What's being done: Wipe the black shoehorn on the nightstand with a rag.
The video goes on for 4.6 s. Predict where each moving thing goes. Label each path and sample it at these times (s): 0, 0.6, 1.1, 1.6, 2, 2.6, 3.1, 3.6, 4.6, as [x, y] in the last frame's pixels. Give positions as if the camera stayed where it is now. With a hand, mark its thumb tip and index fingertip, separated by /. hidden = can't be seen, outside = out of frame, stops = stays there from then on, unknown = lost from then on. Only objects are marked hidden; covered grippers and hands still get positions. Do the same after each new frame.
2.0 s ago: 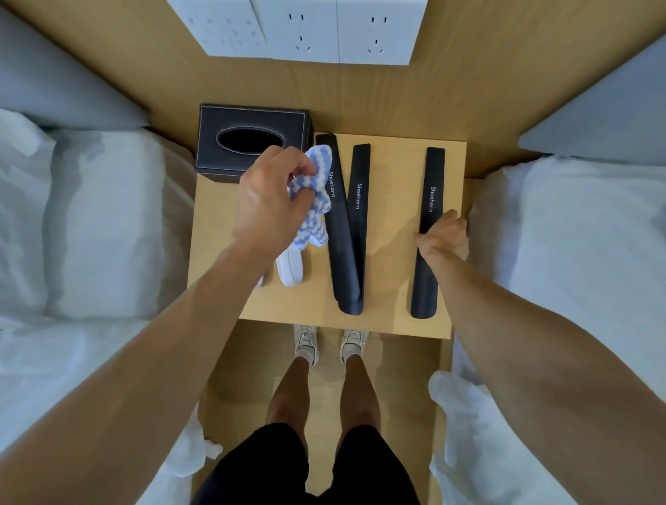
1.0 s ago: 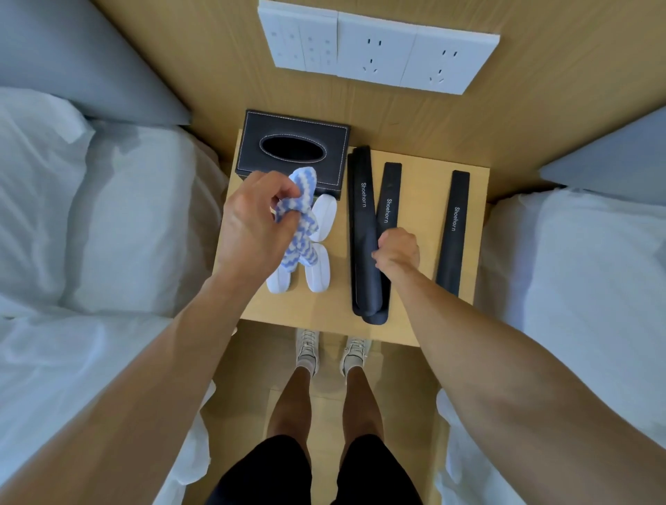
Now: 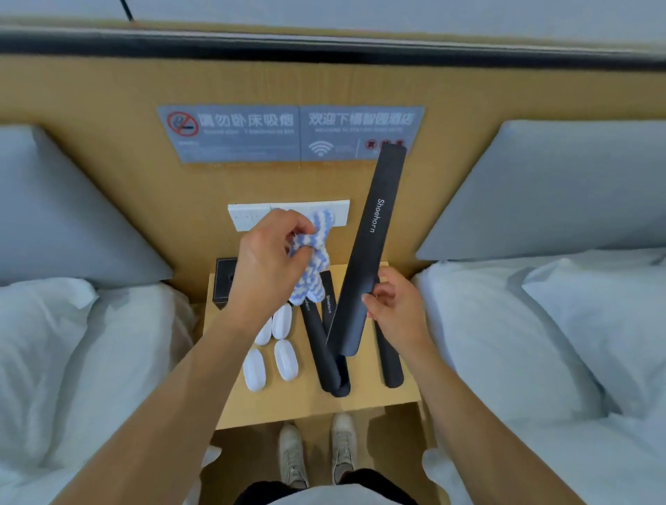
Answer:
blue and white striped rag: [312, 257] [361, 6] outside hidden outside outside outside outside [354, 19]
black shoehorn: [366, 250] [361, 36] outside outside outside outside [398, 1] [407, 8] outside
left hand: [302, 247]/[310, 236] [358, 47]/[367, 11] outside unknown
right hand: [364, 298]/[363, 279] [360, 136]/[363, 80] [345, 53]/outside [308, 75]/outside [318, 54]/outside outside outside outside [370, 21]/outside

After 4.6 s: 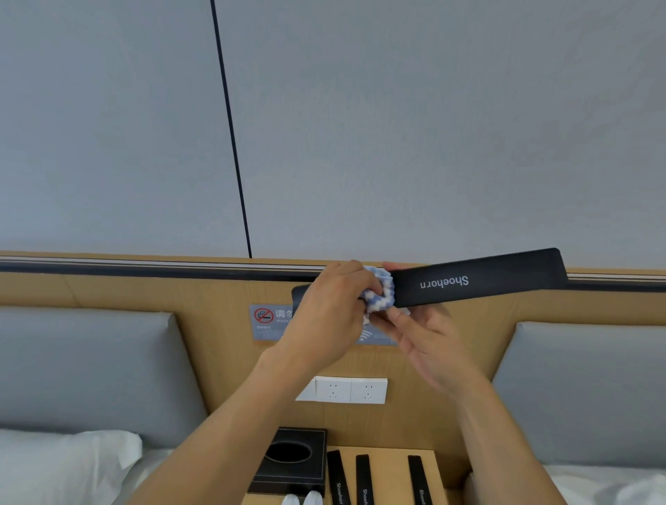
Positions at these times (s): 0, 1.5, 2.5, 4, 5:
blue and white striped rag: [379, 289] [295, 292] [365, 275] [375, 318] [347, 452]
black shoehorn: [421, 284] [419, 285] [356, 307] [384, 373] outside
left hand: [353, 300]/[374, 297] [290, 301]/[297, 284] [357, 295]/[368, 277] [368, 333]/[383, 315] [343, 445]/[347, 430]
right hand: [386, 299]/[379, 269] [417, 289]/[398, 285] [346, 326]/[354, 277] [383, 378]/[370, 344] outside/[418, 500]

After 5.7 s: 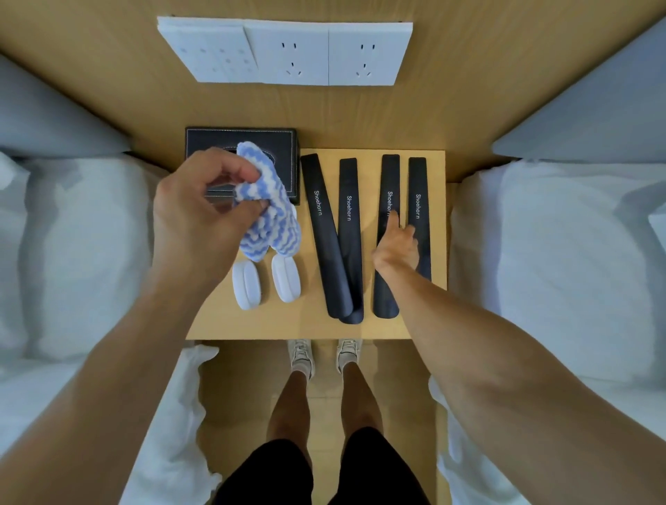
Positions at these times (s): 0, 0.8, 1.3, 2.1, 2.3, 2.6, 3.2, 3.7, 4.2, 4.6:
blue and white striped rag: [267, 205] [226, 212] [253, 215] hidden hidden hidden hidden hidden hidden hidden
black shoehorn: [326, 235] [322, 238] [364, 252] hidden hidden hidden hidden hidden hidden hidden
left hand: [260, 202]/[254, 175] [222, 202]/[209, 178] [239, 188]/[231, 160] unknown
right hand: [385, 253]/[394, 213] [347, 266]/[347, 261] [361, 294]/[372, 291] unknown

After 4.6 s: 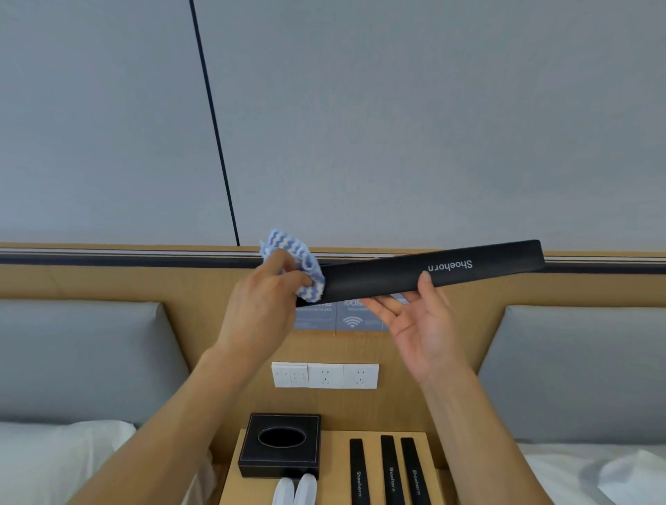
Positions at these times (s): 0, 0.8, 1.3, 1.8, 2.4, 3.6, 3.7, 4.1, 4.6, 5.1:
blue and white striped rag: [297, 264] [334, 283] [353, 292] [322, 269] [313, 267] [348, 272] [350, 271] [351, 235] [330, 160] [370, 275]
black shoehorn: [404, 272] [385, 278] [399, 288] [371, 306] [392, 288] [343, 298] [343, 306] [348, 298] [337, 305] [368, 321]
left hand: [283, 298]/[302, 291] [334, 295]/[349, 285] [338, 293]/[354, 284] [323, 278]/[325, 274] [311, 295]/[321, 281] [336, 297]/[351, 282] [337, 292]/[351, 279] [330, 251]/[351, 243] [306, 173]/[328, 161] [352, 298]/[375, 293]
right hand: [415, 273]/[401, 262] [377, 281]/[359, 271] [369, 301]/[370, 280] [364, 307]/[349, 310] [390, 289]/[373, 283] [337, 290]/[335, 279] [328, 321]/[332, 288] [339, 327]/[334, 292] [334, 340]/[325, 303] [364, 342]/[358, 311]

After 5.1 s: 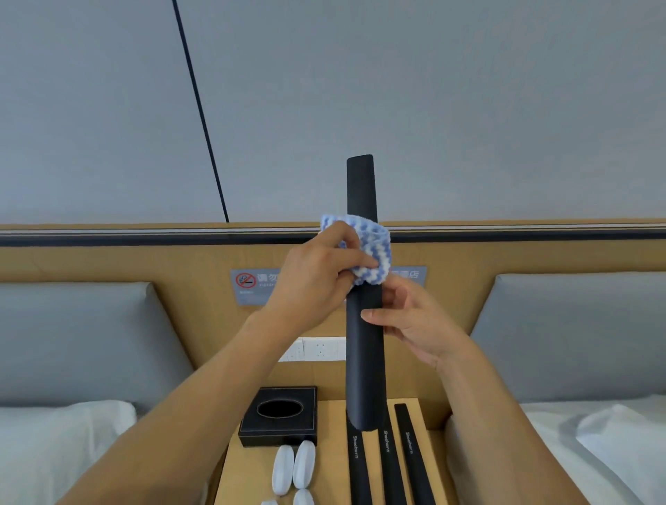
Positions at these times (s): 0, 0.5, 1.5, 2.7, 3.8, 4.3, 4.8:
blue and white striped rag: [365, 247] [380, 324] [319, 406] [304, 426] [291, 431] [309, 407] [353, 340]
black shoehorn: [364, 294] [393, 380] [352, 414] [329, 402] [359, 430] stops
black shoehorn: [358, 466] [358, 466] [358, 466] [358, 466] [358, 466] [334, 383] [368, 338]
left hand: [348, 271]/[370, 265] [362, 342]/[381, 339] [307, 419]/[319, 405] [293, 437]/[305, 423] [281, 440]/[290, 426] [295, 419]/[309, 403] [341, 351]/[351, 333]
right hand: [361, 314]/[354, 284] [389, 379]/[376, 354] [369, 487]/[378, 468] [353, 493]/[358, 465] [355, 494]/[355, 490] [379, 452]/[379, 449] [378, 377]/[382, 338]

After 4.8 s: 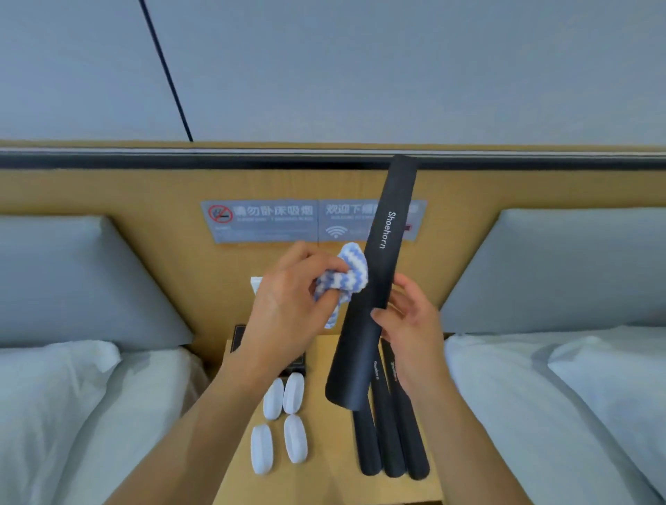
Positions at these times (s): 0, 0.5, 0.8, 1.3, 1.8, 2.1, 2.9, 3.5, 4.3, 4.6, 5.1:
blue and white striped rag: [346, 277] [312, 175] [259, 27] outside [356, 137] [321, 174] [301, 197] [326, 188] [294, 174] [224, 180] [255, 209]
black shoehorn: [374, 281] [319, 197] [303, 151] [317, 141] [386, 140] [390, 186] [361, 199] [381, 201] [359, 190] [379, 187] [357, 184]
left hand: [332, 289]/[343, 270] [305, 187]/[316, 188] [241, 25]/[262, 9] outside [353, 171]/[359, 176] [311, 222]/[331, 210] [312, 219]/[329, 212] [316, 197]/[333, 170] [300, 201]/[317, 173] [215, 194]/[228, 181] [250, 221]/[255, 206]
right hand: [371, 315]/[377, 274] [327, 238]/[322, 193] [316, 197]/[311, 146] [323, 186]/[326, 126] [361, 188]/[366, 146] [406, 181]/[390, 176] [357, 202]/[338, 183] [358, 198]/[361, 196] [371, 189]/[340, 183] [392, 189]/[367, 186] [365, 182]/[336, 185]

